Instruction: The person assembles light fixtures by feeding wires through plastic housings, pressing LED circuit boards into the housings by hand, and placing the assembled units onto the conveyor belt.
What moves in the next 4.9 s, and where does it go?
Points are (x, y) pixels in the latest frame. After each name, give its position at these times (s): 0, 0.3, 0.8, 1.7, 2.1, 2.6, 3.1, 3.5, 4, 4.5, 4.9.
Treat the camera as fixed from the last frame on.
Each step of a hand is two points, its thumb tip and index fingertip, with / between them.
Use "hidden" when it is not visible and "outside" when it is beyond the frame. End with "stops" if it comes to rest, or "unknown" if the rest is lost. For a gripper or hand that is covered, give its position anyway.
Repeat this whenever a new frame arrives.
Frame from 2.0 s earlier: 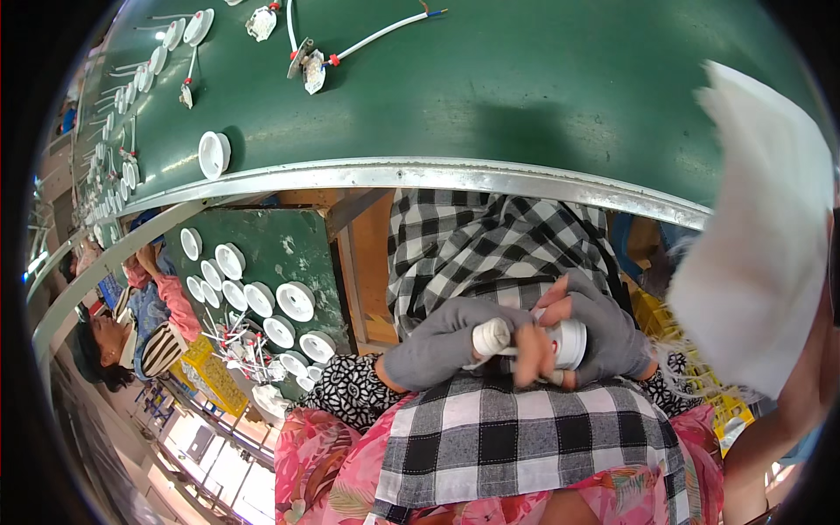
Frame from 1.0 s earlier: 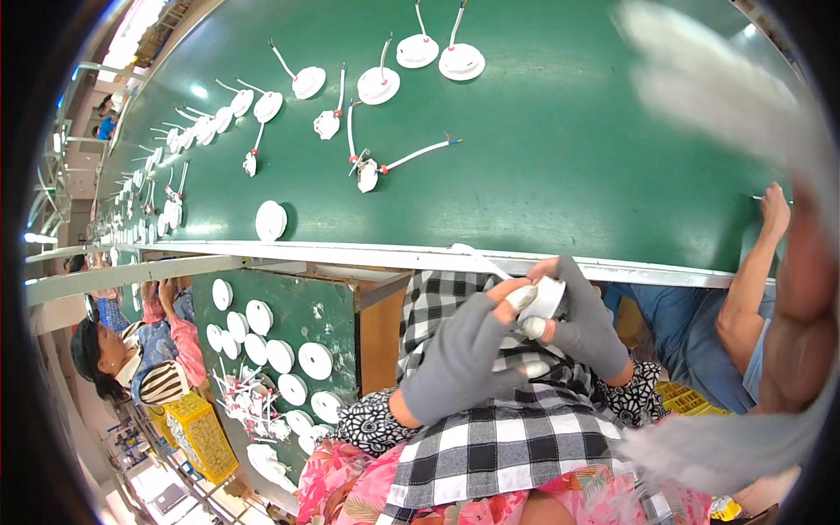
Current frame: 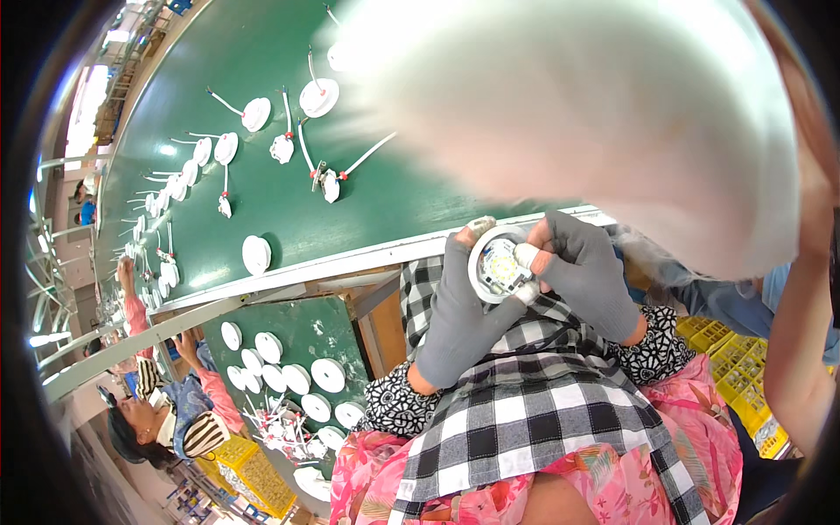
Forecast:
white round light fixture with LED board and wire: (504, 265) hidden hidden (492, 258) (488, 259) (497, 247) hidden hidden hidden (515, 247) (526, 226)
left hand: (524, 298)/(494, 228) (484, 322)/(462, 252) (513, 295)/(487, 216) (479, 253)/(488, 210) (481, 253)/(493, 217) (520, 287)/(494, 204) (507, 260)/(502, 207) (533, 268)/(495, 182) (547, 272)/(494, 194) (539, 297)/(495, 194) (519, 280)/(480, 185)
right hand: (532, 267)/(532, 260) (505, 294)/(504, 281) (512, 256)/(509, 244) (508, 245)/(503, 244) (503, 248)/(491, 237) (494, 225)/(494, 230) (520, 241)/(509, 226) (529, 220)/(516, 214) (522, 220)/(503, 208) (516, 245)/(501, 230) (521, 222)/(506, 218)

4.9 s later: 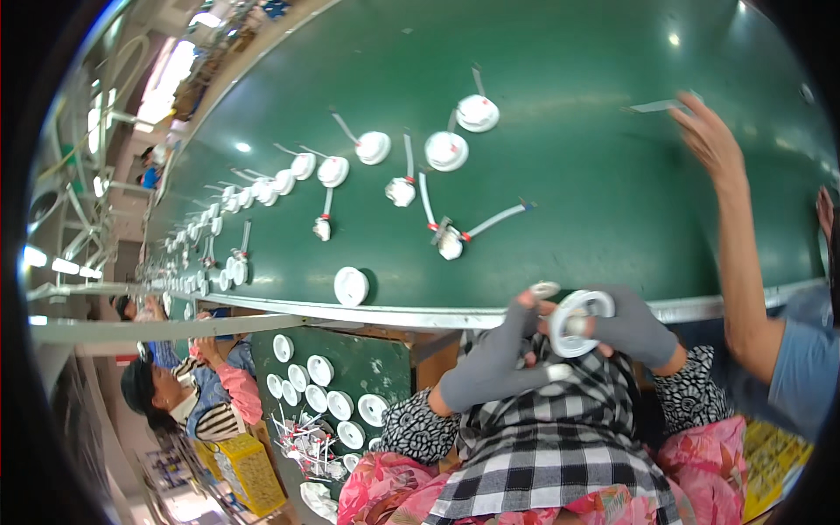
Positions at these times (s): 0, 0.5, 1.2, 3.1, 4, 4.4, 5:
white round light fixture with LED board and wire: (579, 323) (639, 107) (650, 121) stops
white round plastic housing: (350, 286) (350, 286) (350, 286) (350, 286) (350, 286) (350, 286) (383, 281)
LED circuit board with white wire: (440, 231) (431, 239) (552, 301) hidden (557, 330) (559, 335) (619, 275)
left hand: (563, 369)/(547, 284) (443, 244)/(431, 229) (546, 315)/(538, 305) (533, 351)/(541, 349) (545, 352)/(550, 376) (523, 364)/(518, 356) (407, 300)/(379, 259)
right hand: (576, 324)/(564, 314) (663, 123)/(654, 96) (548, 268)/(530, 284) (560, 372)/(564, 359) (572, 325)/(561, 351) (568, 334)/(562, 347) (636, 261)/(624, 284)

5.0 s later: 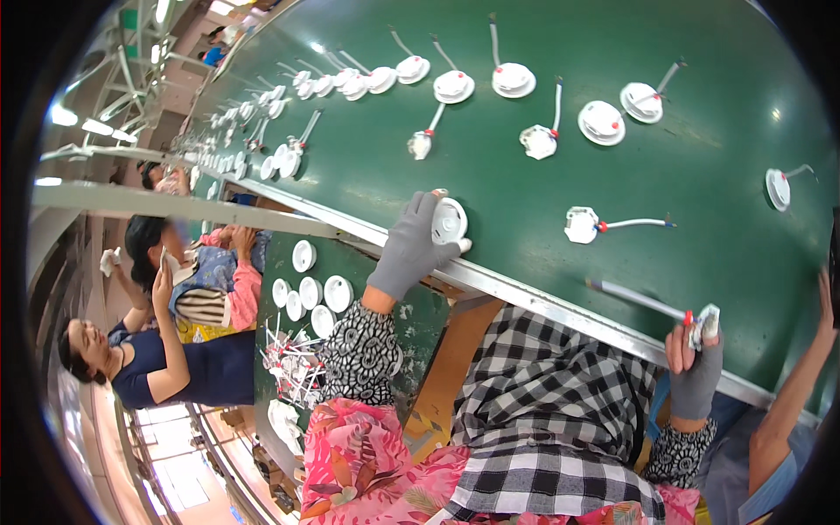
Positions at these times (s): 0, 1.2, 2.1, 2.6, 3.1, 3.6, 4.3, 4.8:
white round plastic housing: (448, 222) (611, 352) (576, 346) (579, 368) (579, 387) (579, 381) (576, 383) (604, 408)
LED circuit board with white wire: (705, 327) (597, 416) (663, 388) (601, 370) (595, 386) (598, 379) (597, 386) hidden
left hand: (466, 252)/(450, 195) (606, 391)/(620, 323) (565, 375)/(592, 302) (565, 407)/(596, 321) (567, 406)/(600, 340) (560, 375)/(578, 366) (561, 381)/(578, 372) (587, 409)/(591, 408)
right hand: (717, 317)/(695, 333) (598, 400)/(603, 387) (659, 393)/(656, 375) (605, 396)/(612, 352) (593, 419)/(605, 342) (594, 412)/(622, 337) (592, 421)/(618, 335) (595, 430)/(604, 377)

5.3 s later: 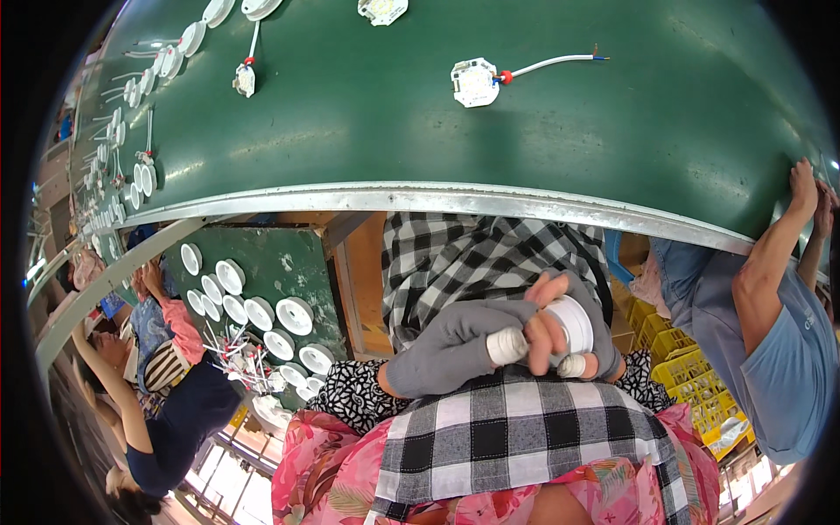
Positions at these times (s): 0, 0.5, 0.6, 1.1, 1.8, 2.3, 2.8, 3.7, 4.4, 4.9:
white round plastic housing: (570, 327) (561, 345) (562, 339) (556, 321) (559, 281) (554, 293) (568, 273) (537, 261) (532, 294) (531, 287)
LED circuit board with white wire: hidden hidden hidden hidden hidden hidden hidden (537, 264) (531, 296) (532, 291)
left hand: (522, 336)/(512, 369) (520, 333)/(495, 379) (522, 336)/(502, 378) (521, 334)/(508, 371) (539, 297)/(522, 338) (523, 233)/(505, 294) (475, 218)/(473, 176) (549, 326)/(537, 201) (559, 364)/(532, 241) (550, 356)/(540, 232)
right hand: (559, 372)/(537, 301) (552, 388)/(537, 323) (561, 384)/(541, 317) (578, 350)/(528, 294) (578, 253)/(538, 253) (552, 262)/(531, 255) (590, 236)/(539, 251) (560, 316)/(543, 238) (569, 292)/(535, 307) (577, 308)/(548, 303)

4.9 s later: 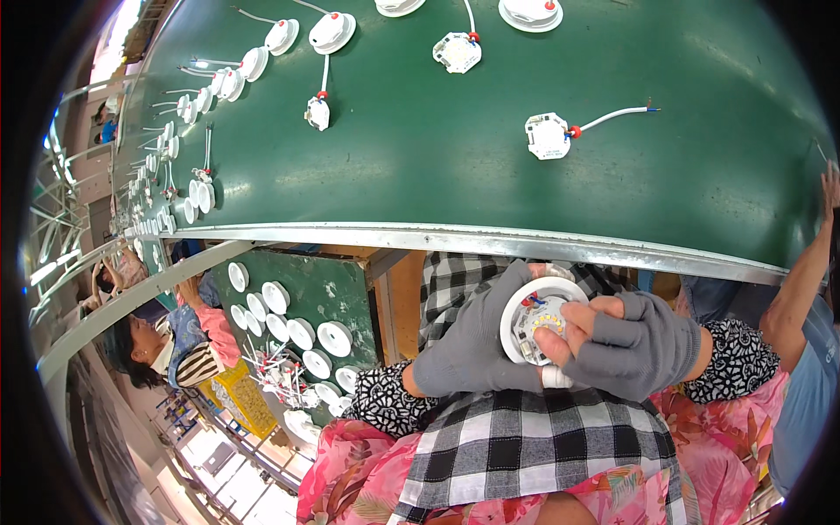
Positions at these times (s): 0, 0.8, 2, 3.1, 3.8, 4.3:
white round plastic housing: (543, 323) (545, 321) (545, 330) (528, 294) (541, 309) (539, 310)
LED circuit board with white wire: (543, 327) (546, 324) (538, 332) (524, 294) (532, 310) (531, 312)
left hand: (558, 388)/(554, 273) (550, 372)/(549, 268) (559, 383)/(556, 293) (518, 285)/(521, 250) (556, 355)/(534, 269) (548, 367)/(537, 268)
right hand: (587, 344)/(556, 338) (588, 347)/(566, 321) (539, 325)/(535, 321) (545, 302)/(535, 277) (542, 299)/(531, 284) (531, 313)/(525, 284)

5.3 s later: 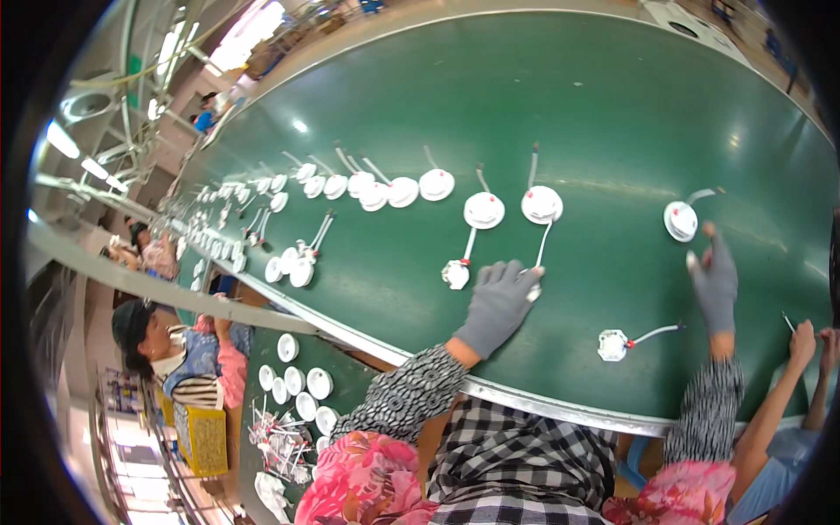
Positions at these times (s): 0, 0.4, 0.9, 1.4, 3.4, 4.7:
LED circuit board with white wire: (613, 345) (612, 360) (562, 449) (593, 451) (556, 417) (578, 491)
LED circuit board with white wire: (529, 277) (381, 294) (368, 300) stops
white round plastic housing: (302, 272) (302, 272) (302, 272) (302, 272) (315, 271) (495, 439)
left hand: (537, 295)/(542, 273) (402, 299)/(402, 279) (563, 374)/(572, 383) (538, 431)/(549, 415) (337, 263)/(306, 265) (493, 465)/(503, 401)
right hand: (697, 262)/(708, 228) (621, 373)/(631, 348) (563, 445)/(563, 413) (606, 432)/(591, 443) (583, 397)/(581, 407) (594, 502)/(603, 487)

